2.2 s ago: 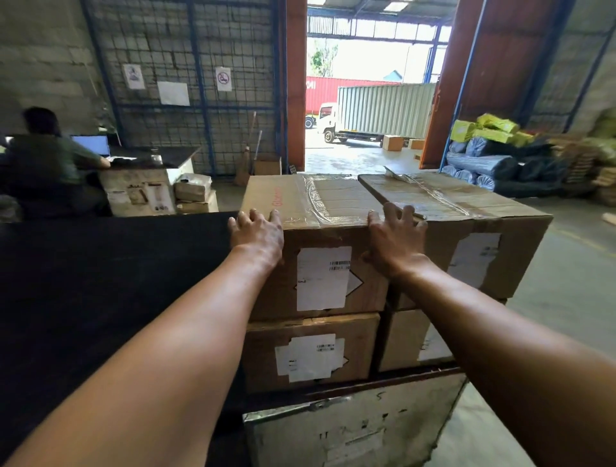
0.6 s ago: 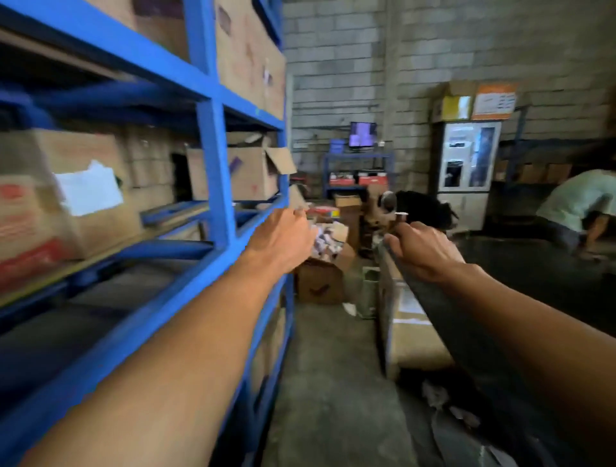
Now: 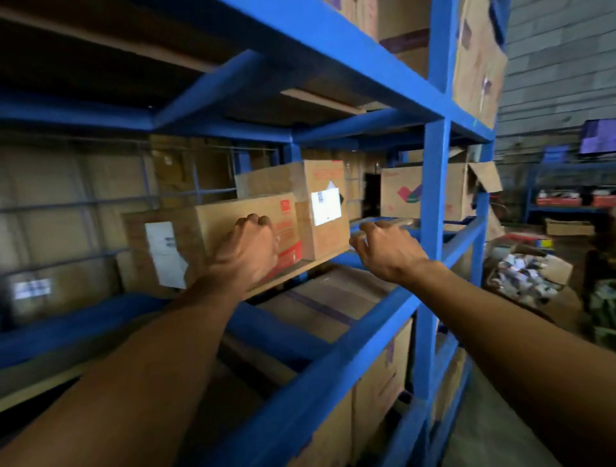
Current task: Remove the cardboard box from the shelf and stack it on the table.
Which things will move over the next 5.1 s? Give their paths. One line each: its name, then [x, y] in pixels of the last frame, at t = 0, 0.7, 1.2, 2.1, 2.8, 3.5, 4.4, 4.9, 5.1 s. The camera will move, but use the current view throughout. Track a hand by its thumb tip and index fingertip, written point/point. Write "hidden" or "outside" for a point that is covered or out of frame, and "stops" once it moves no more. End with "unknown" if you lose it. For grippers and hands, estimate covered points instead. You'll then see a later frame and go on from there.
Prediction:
cardboard box with red stripe and white label: [210, 245] [237, 244] [226, 247] [214, 252] [234, 246] [253, 292] outside hidden hidden
left hand: [276, 236]/[264, 228] [191, 239]/[187, 205] [219, 239]/[209, 212] [193, 267]/[168, 214] [217, 270]/[182, 217] [240, 309]/[203, 231] outside outside outside
right hand: [353, 236]/[363, 231] [233, 228]/[239, 202] [239, 252]/[251, 207] [234, 257]/[257, 209] [253, 260]/[277, 210] [294, 296]/[337, 223] unknown

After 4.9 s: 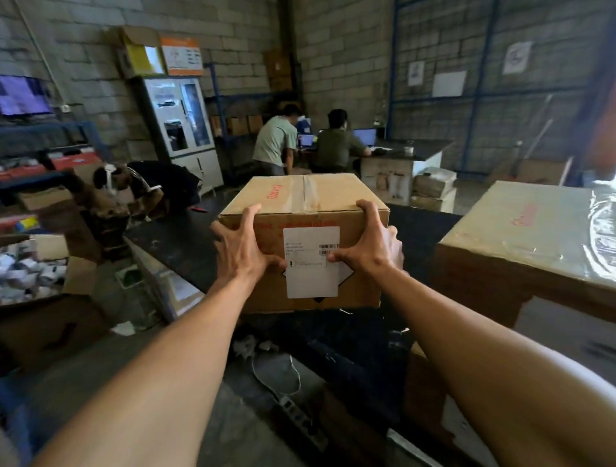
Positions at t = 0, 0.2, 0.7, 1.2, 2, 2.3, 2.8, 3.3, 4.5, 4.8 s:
cardboard box with red stripe and white label: [306, 246] [321, 253] [340, 285] [354, 298] [364, 297] [357, 306] stops
left hand: [290, 259]/[257, 204] [296, 265]/[274, 213] [299, 298]/[290, 248] [303, 314]/[306, 275] [312, 312]/[314, 275] [298, 277]/[295, 245] [184, 183]/[175, 174] outside unknown
right hand: [327, 252]/[360, 203] [328, 261]/[364, 223] [322, 306]/[365, 280] [334, 331]/[373, 307] [355, 335]/[382, 305] [347, 291]/[366, 270] [229, 187]/[252, 180] outside unknown

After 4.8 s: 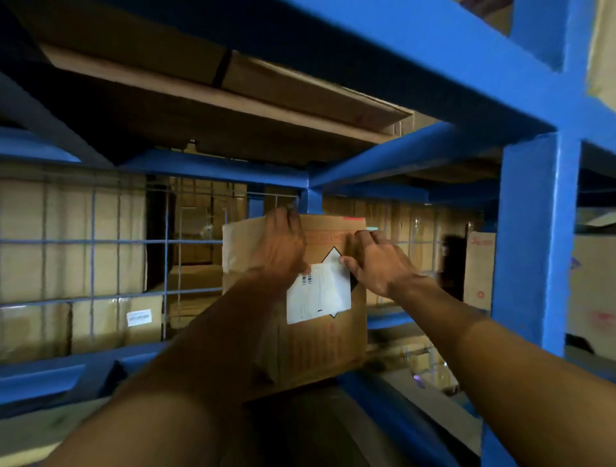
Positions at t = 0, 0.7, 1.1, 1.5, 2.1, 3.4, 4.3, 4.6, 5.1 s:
cardboard box with red print, brown tape and white label: [303, 300] [295, 295] [289, 307] [182, 357] hidden hidden hidden hidden hidden
left hand: [307, 263]/[295, 205] [256, 287]/[238, 204] [259, 297]/[233, 208] [211, 334]/[187, 212] outside unknown
right hand: [341, 257]/[356, 238] [297, 272]/[319, 210] [297, 284]/[324, 217] [249, 318]/[297, 222] unknown

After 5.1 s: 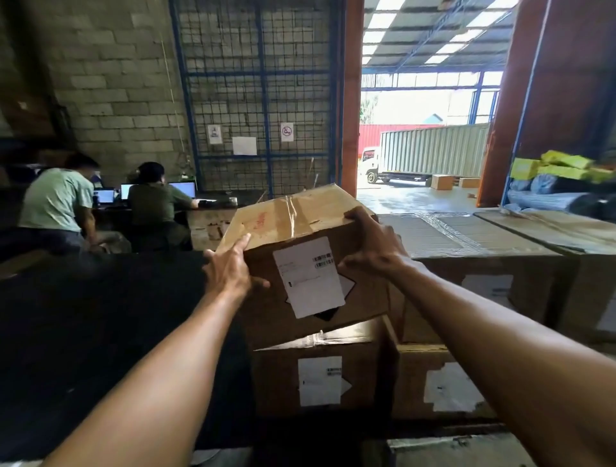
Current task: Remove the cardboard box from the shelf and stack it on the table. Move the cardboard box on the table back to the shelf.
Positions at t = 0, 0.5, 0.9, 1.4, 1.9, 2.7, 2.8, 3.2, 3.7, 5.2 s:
cardboard box with red print, brown tape and white label: [306, 268] [311, 282] [312, 278] [296, 261] stops
cardboard box with loose tape and white label: [573, 270] [573, 270] [573, 270] [573, 270] [573, 270] [573, 270] [577, 282] [574, 276] [573, 278] [486, 180]
left hand: [266, 276]/[243, 233] [275, 282]/[268, 244] [274, 286]/[270, 244] [383, 261]/[372, 228] outside outside/[585, 238] [611, 277]/[569, 246] [612, 281]/[577, 246] outside/[585, 248] outside
right hand: [341, 262]/[345, 217] [347, 290]/[361, 251] [356, 286]/[360, 247] [482, 268]/[489, 234] outside outside outside outside outside [582, 187]/[575, 79]

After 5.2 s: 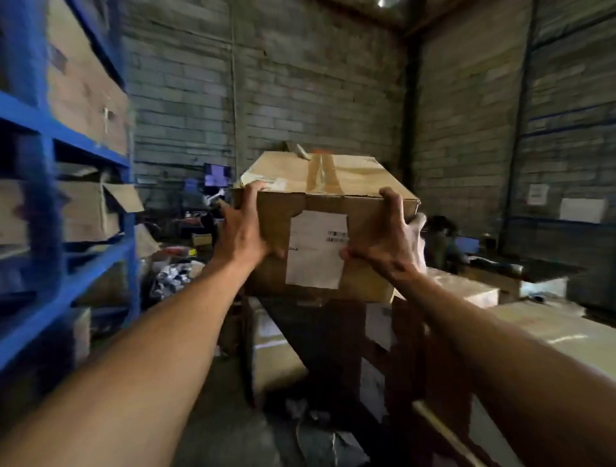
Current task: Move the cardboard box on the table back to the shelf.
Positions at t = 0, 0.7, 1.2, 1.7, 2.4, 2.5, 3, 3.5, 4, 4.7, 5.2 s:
cardboard box with loose tape and white label: [322, 231] [23, 341] outside outside outside outside outside outside outside outside outside
left hand: [287, 248]/[264, 184] outside outside outside outside outside outside outside outside outside [156, 212]/[140, 219]
right hand: [344, 243]/[380, 190] [78, 358]/[133, 238] outside outside outside outside outside outside outside [8, 212]/[8, 210] [200, 211]/[210, 214]

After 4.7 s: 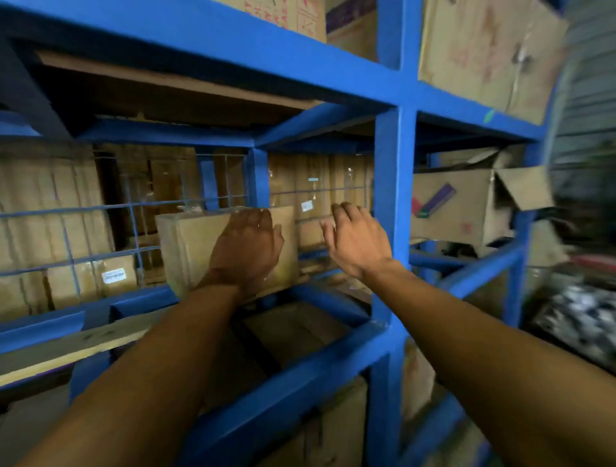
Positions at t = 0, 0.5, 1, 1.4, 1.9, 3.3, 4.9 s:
left hand: [278, 231]/[260, 233] [548, 242]/[501, 252] unknown
right hand: [326, 223]/[337, 218] outside unknown

